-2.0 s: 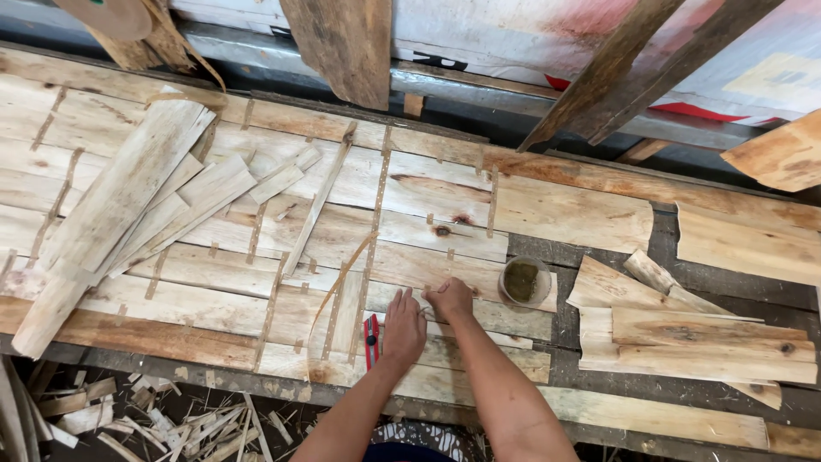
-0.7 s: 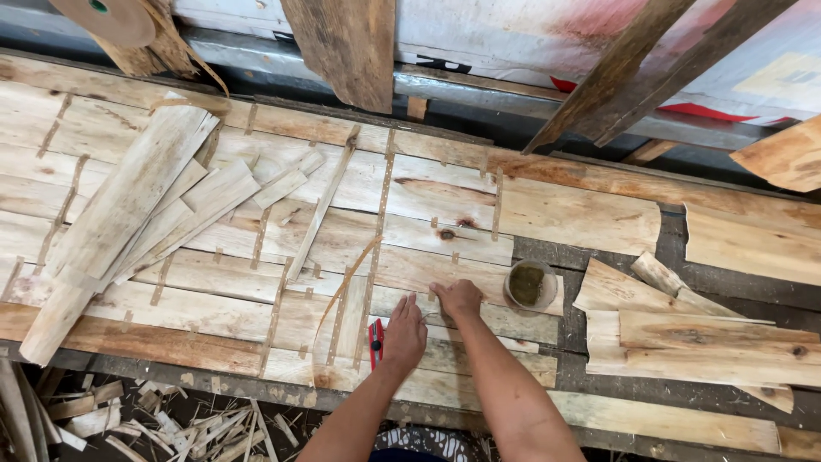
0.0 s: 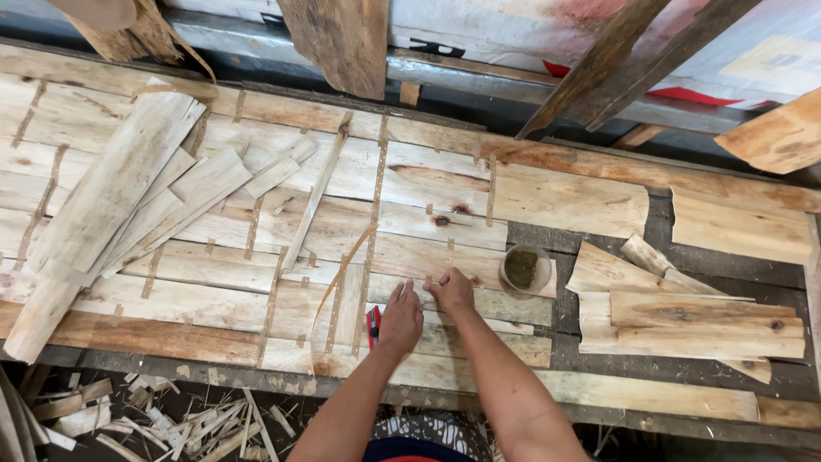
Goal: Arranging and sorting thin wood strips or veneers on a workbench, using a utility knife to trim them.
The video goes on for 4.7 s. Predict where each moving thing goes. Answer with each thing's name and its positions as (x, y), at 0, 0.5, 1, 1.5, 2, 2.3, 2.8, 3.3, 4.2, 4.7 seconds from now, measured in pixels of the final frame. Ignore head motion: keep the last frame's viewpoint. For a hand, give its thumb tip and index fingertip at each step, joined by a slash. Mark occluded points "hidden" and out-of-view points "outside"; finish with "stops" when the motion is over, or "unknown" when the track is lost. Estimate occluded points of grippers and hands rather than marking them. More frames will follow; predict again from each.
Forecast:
short brown paper tape strip: hidden (425, 290) (429, 294) (467, 281) (490, 278) (499, 274) (501, 273) (498, 277) (427, 280) (430, 307)
left hand: (418, 310)/(416, 303) (419, 295)/(412, 279) (425, 294)/(422, 293) (458, 290)/(457, 288) (480, 279)/(479, 278) (488, 275)/(485, 269) (493, 276)/(481, 262) (484, 275)/(482, 267) (429, 283)/(430, 281) (425, 314)/(424, 318)
right hand: (423, 287)/(445, 286) (440, 283)/(438, 279) (433, 289)/(434, 288) (475, 280)/(477, 280) (499, 276)/(506, 266) (513, 278)/(532, 267) (492, 275)/(523, 261) (488, 276)/(518, 270) (532, 258)/(543, 262) (450, 294)/(453, 297)

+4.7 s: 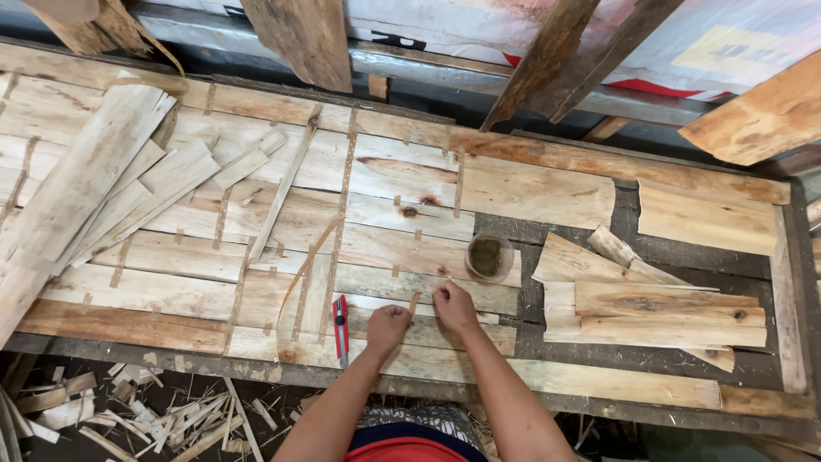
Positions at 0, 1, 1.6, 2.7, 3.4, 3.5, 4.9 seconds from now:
short brown paper tape strip: (414, 303) (420, 312) (420, 313) (420, 316) (421, 319) (420, 316) (398, 314)
left hand: (409, 310)/(408, 314) (417, 321)/(416, 335) (417, 323)/(416, 336) (422, 324)/(417, 330) (416, 335)/(414, 330) (411, 332)/(408, 325) (397, 320)/(395, 320)
right hand: (434, 289)/(438, 292) (421, 302)/(436, 303) (420, 302)/(437, 302) (417, 308)/(437, 299) (421, 309)/(442, 300) (423, 313)/(441, 298) (425, 305)/(443, 298)

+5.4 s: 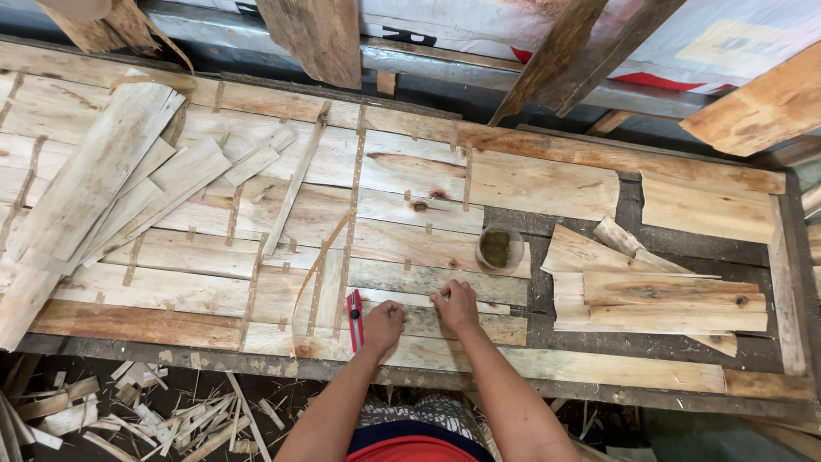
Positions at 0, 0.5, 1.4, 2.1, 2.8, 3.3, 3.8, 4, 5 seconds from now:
short brown paper tape strip: (402, 309) (400, 307) (399, 307) (401, 309) (400, 310) (399, 315) (385, 313) (391, 312) (412, 317)
left hand: (404, 308)/(403, 312) (399, 309)/(401, 316) (397, 307)/(398, 320) (402, 314)/(403, 321) (401, 317)/(400, 328) (412, 333)/(406, 334) (389, 321)/(386, 315) (387, 318)/(386, 312) (407, 314)/(411, 311)
right hand: (432, 298)/(444, 294) (433, 294)/(443, 293) (395, 300)/(410, 302) (397, 304)/(412, 303) (394, 307)/(410, 304) (396, 310)/(411, 303) (404, 298)/(417, 302) (411, 304)/(410, 304) (415, 318)/(419, 315)

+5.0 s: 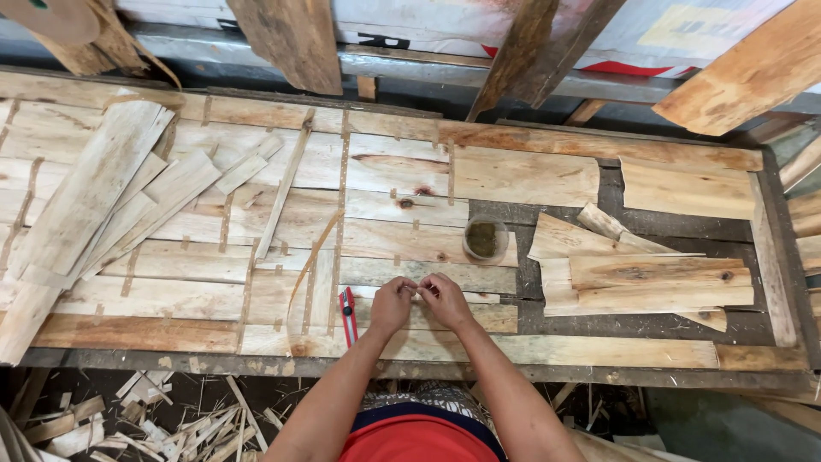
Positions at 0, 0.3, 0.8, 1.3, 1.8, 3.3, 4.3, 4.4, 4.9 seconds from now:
short brown paper tape strip: (416, 289) (450, 280) (472, 236) (477, 234) hidden hidden hidden hidden hidden
left hand: (411, 287)/(414, 285) (411, 281)/(406, 264) (425, 290)/(423, 282) (413, 303)/(414, 299) (413, 337)/(421, 313) (412, 343)/(422, 313) stops
right hand: (418, 289)/(422, 286) (443, 281)/(446, 281) (474, 233)/(478, 235) (474, 236)/(486, 240) (445, 296)/(447, 295) (434, 317)/(439, 312) (433, 317)/(444, 303) stops

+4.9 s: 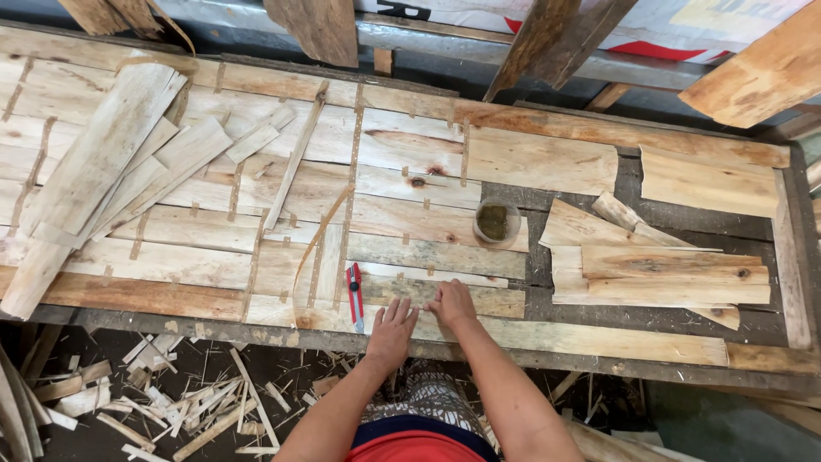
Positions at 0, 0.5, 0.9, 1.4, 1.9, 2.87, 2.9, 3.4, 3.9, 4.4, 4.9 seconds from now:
red utility knife: (355, 295) (355, 295) (355, 295) (355, 295) (352, 289) (505, 303) (506, 304) (523, 303) (525, 301) (513, 298) (515, 303)
left hand: (404, 334)/(415, 305) (404, 333)/(416, 305) (406, 329)/(415, 304) (390, 309)/(388, 296) (365, 307)/(347, 295) (475, 336)/(475, 319) (476, 334)/(477, 317) (465, 322)/(471, 293) (469, 325)/(468, 295) (470, 333)/(472, 293) (469, 331)/(473, 290)
right hand: (424, 306)/(440, 299) (425, 312)/(441, 299) (424, 308)/(441, 298) (423, 315)/(438, 299) (422, 311)/(437, 303) (491, 306)/(485, 311) (496, 306)/(489, 311) (526, 288)/(518, 289) (525, 307)/(536, 303) (505, 307)/(508, 302) (504, 313)/(520, 291)

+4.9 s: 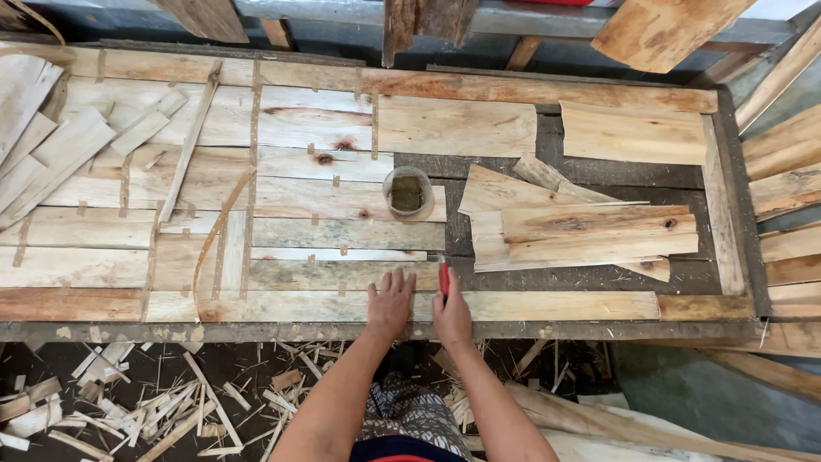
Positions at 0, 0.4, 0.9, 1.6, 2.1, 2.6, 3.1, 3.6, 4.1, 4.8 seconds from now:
red utility knife: (444, 280) (431, 280) (432, 282) (432, 279) (429, 275) (428, 274) hidden hidden hidden hidden
left hand: (409, 313)/(411, 271) (406, 302)/(409, 276) (407, 298)/(409, 275) (409, 296)/(411, 276) (410, 296)/(412, 277) (413, 298)/(416, 275) (411, 296)/(413, 277) (407, 290)/(409, 281) (406, 295)/(411, 282) (407, 297)/(412, 282)
right hand: (439, 291)/(455, 267) (428, 303)/(441, 272) (427, 303)/(442, 273) (427, 303)/(440, 272) (424, 303)/(437, 270) (422, 305)/(435, 269) stops

